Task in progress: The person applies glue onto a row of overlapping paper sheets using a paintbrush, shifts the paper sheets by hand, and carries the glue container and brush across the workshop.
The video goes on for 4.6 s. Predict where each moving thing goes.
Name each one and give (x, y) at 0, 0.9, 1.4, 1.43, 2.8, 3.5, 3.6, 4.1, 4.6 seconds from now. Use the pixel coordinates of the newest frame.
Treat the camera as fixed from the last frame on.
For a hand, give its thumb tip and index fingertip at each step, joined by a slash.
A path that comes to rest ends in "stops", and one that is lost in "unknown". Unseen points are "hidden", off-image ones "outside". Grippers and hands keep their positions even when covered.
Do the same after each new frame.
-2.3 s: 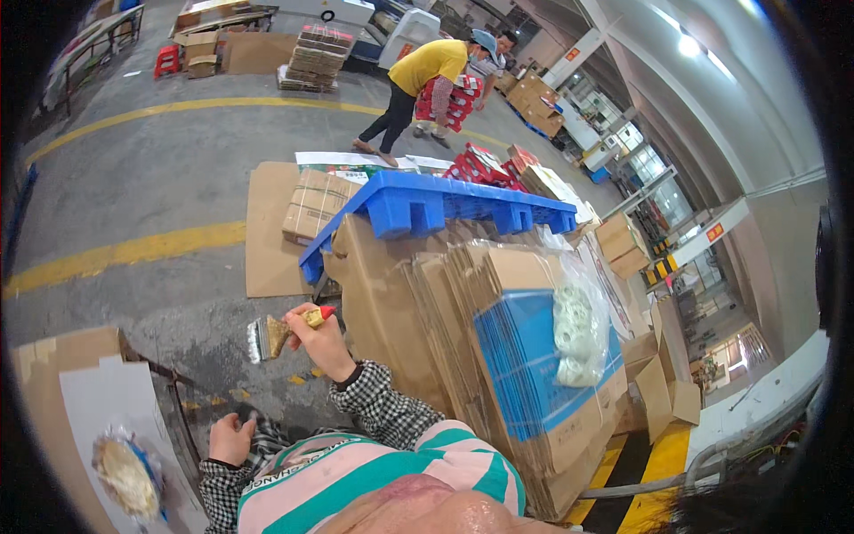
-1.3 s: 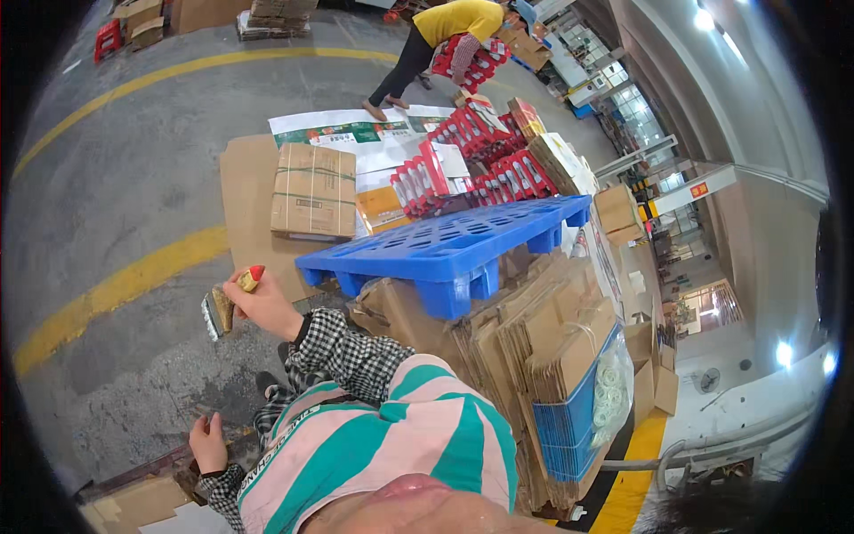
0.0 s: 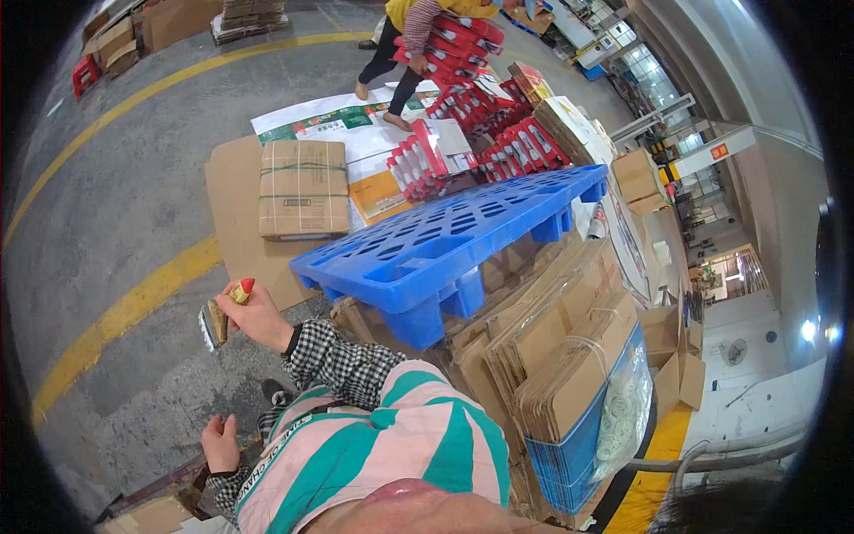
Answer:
paintbrush with red-tipped wooden handle: (223, 314) (226, 320) (226, 322) (225, 322) (226, 326) (225, 340) (221, 350) (207, 451) (195, 518)
left hand: (229, 416)/(220, 415) (234, 422)/(223, 420) (235, 423)/(224, 422) (235, 423)/(223, 421) (241, 426)/(232, 425) (255, 445)/(245, 445) (262, 456)/(252, 458) (310, 521)/(308, 522) outside
right hand: (218, 296)/(222, 303) (222, 302)/(226, 308) (221, 304)/(225, 309) (222, 304)/(225, 309) (221, 309)/(225, 314) (218, 325)/(224, 331) (216, 337)/(223, 342) (197, 436)/(202, 438) (161, 514)/(174, 512)

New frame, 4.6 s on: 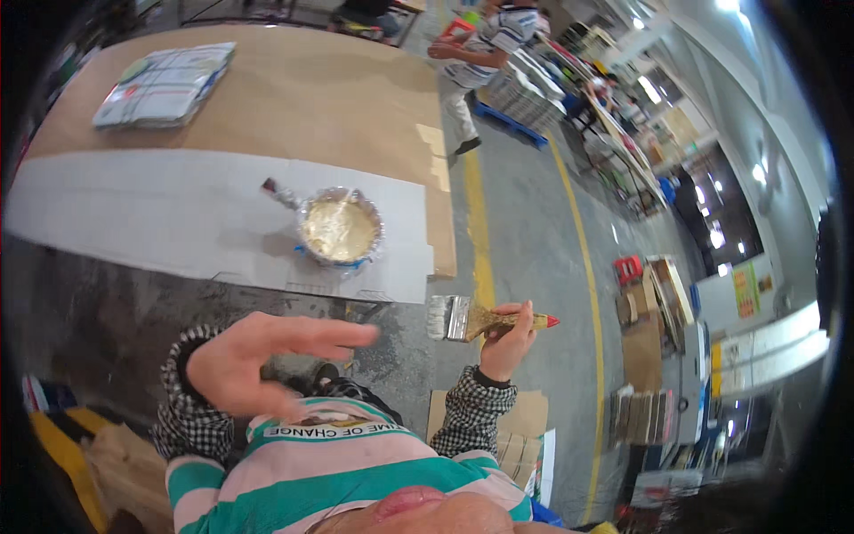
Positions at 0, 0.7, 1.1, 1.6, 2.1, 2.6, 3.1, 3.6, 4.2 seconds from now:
paintbrush with red-tipped wooden handle: (480, 319) (467, 295) (454, 270) (374, 224) (364, 226) (364, 226) (358, 217) (380, 230) (370, 211)
left hand: (308, 412)/(350, 350) outside/(545, 454) outside/(396, 501) (207, 307)/(196, 284) (183, 270)/(179, 256) (188, 262)/(188, 245) (196, 259)/(194, 245) (201, 263)/(198, 251) (206, 263)/(204, 254)
right hand: (531, 305)/(511, 311) (515, 278)/(493, 289) (500, 256)/(477, 262) (391, 206)/(388, 215) (377, 213)/(373, 225) (386, 211)/(377, 221) (385, 204)/(378, 212) (410, 222)/(409, 227) (396, 196)/(394, 203)

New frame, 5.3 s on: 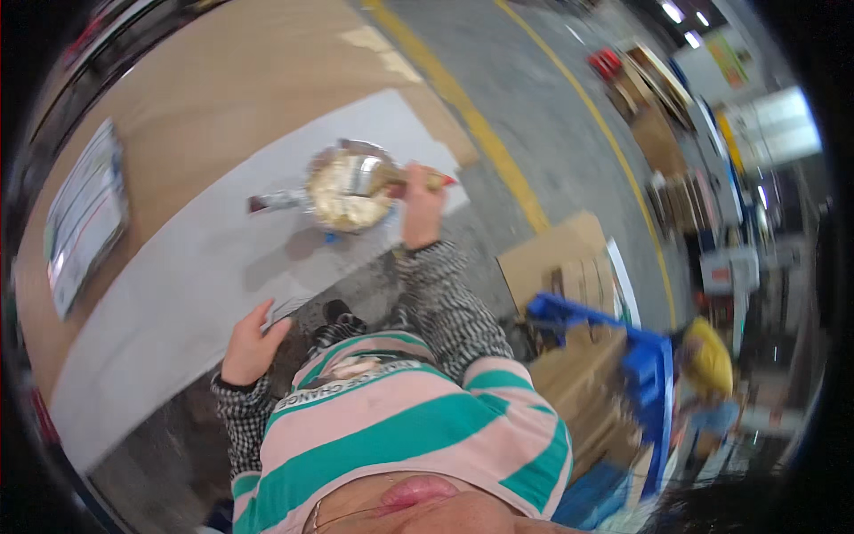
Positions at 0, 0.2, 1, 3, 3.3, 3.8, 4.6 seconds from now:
paintbrush with red-tipped wooden handle: (386, 176) (393, 176) (389, 167) (317, 374) (287, 389) (276, 396) (422, 411)
left hand: (281, 322)/(265, 301) (284, 333)/(267, 312) (336, 391)/(313, 377) (174, 357)/(171, 352) (199, 354)/(194, 346) (206, 356)/(205, 330) (290, 380)/(291, 360)
right hand: (413, 167)/(407, 172) (432, 163)/(419, 165) (443, 151)/(434, 162) (372, 391)/(335, 379) (329, 392)/(308, 391) (323, 402)/(300, 399) (477, 415)/(458, 415)

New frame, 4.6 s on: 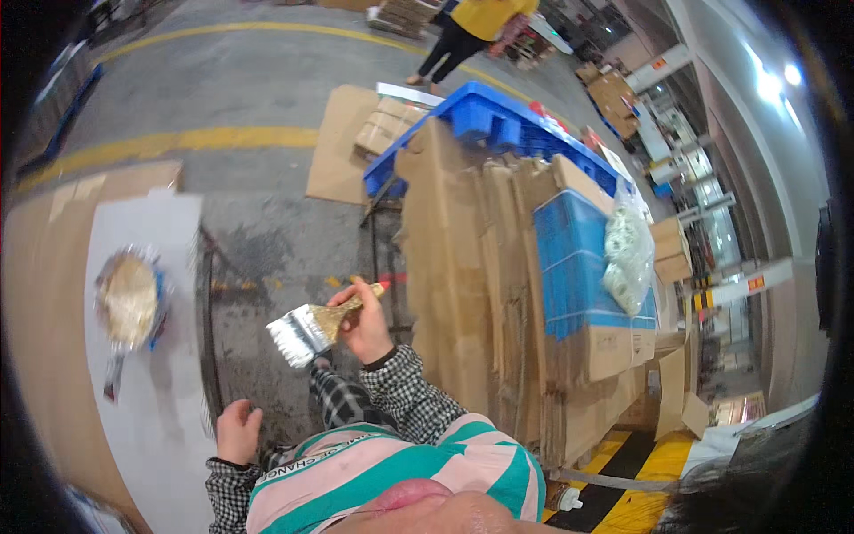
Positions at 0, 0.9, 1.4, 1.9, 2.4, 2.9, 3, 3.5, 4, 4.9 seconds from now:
paintbrush with red-tipped wooden handle: (324, 322) (358, 70) (420, 61) (520, 103) (485, 82) (377, 69) (365, 74) (374, 100) (376, 190) (247, 312)
left hand: (255, 414)/(244, 403) (287, 133)/(280, 135) (300, 104)/(291, 109) (320, 88)/(311, 90) (319, 90)/(311, 94) (287, 120)/(279, 124) (283, 130)/(277, 134) (292, 172)/(284, 171) (328, 297)/(315, 293) (178, 414)/(171, 408)
right hand: (360, 279)/(346, 294) (390, 61)/(376, 64) (448, 59)/(440, 56) (545, 113)/(530, 106) (511, 85)/(503, 84) (405, 59)/(399, 58) (394, 61)/(388, 60) (405, 80)/(393, 76) (405, 155)/(385, 155) (256, 259)/(243, 271)

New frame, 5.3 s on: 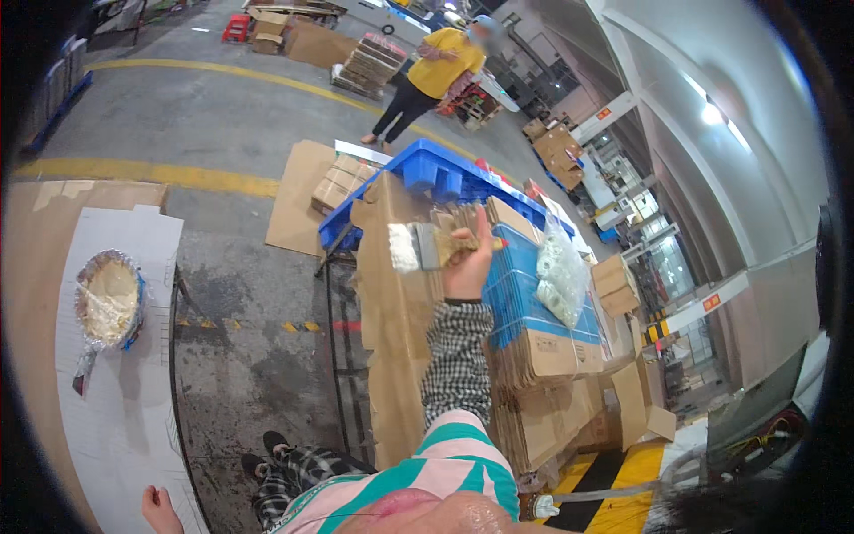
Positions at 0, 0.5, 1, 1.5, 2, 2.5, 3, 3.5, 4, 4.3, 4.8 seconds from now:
paintbrush with red-tipped wooden handle: (439, 246) (286, 352) (269, 366) (266, 381) (264, 397) (263, 388) (263, 376) (259, 373) (267, 383) (264, 415) (277, 406)
left hand: (161, 486)/(153, 485) (184, 486)/(167, 479) (228, 423)/(204, 407) (229, 426)/(219, 412) (226, 421)/(220, 414) (228, 421)/(222, 415) (229, 420)/(223, 416) (229, 424)/(221, 410) (230, 421)/(224, 411) (230, 417)/(224, 413) (225, 433)/(212, 425)
right hand: (481, 227)/(470, 209) (301, 309)/(281, 321) (281, 337)/(278, 346) (281, 357)/(276, 366) (276, 371)/(274, 381) (276, 368)/(275, 376) (278, 357)/(276, 368) (270, 347)/(269, 358) (276, 351)/(275, 365) (268, 386)/(271, 396) (289, 386)/(286, 394)

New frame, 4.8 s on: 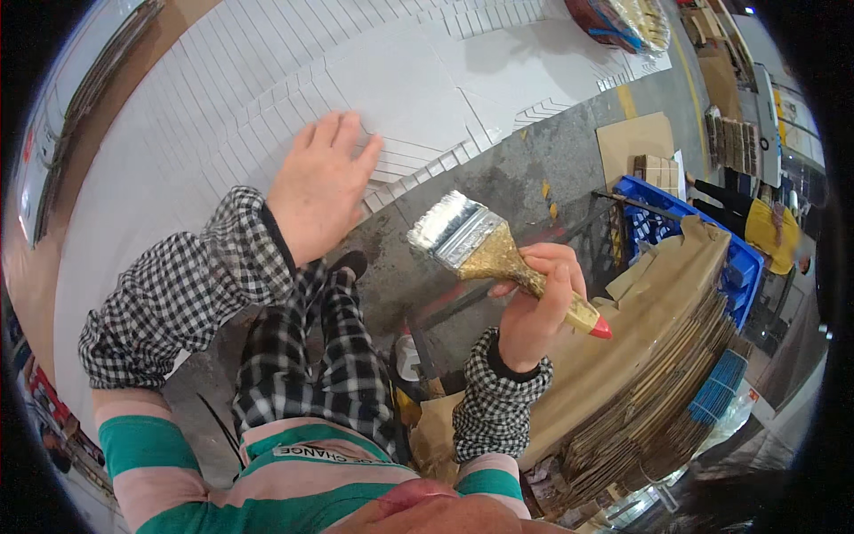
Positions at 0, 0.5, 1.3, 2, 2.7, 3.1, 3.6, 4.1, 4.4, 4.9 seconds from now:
paintbrush with red-tipped wooden handle: (494, 254) (433, 248) (391, 274) (400, 273) (317, 337) (308, 316) (294, 332) (273, 347) (255, 351) (233, 376)
left hand: (363, 175)/(366, 145) (349, 187)/(343, 183) (357, 201)/(351, 184) (302, 236)/(296, 205) (290, 247)/(291, 211) (237, 275)/(232, 261) (244, 271)/(232, 265) (206, 313)/(197, 302) (207, 311)/(199, 309) (209, 307)/(198, 302)
right hand: (555, 265)/(527, 262) (495, 244)/(480, 242) (439, 279)/(431, 285) (437, 299)/(424, 294) (355, 344)/(349, 344) (354, 340)/(342, 328) (317, 358)/(313, 353) (296, 370)/(295, 366) (270, 376)/(273, 374) (248, 398)/(247, 388)

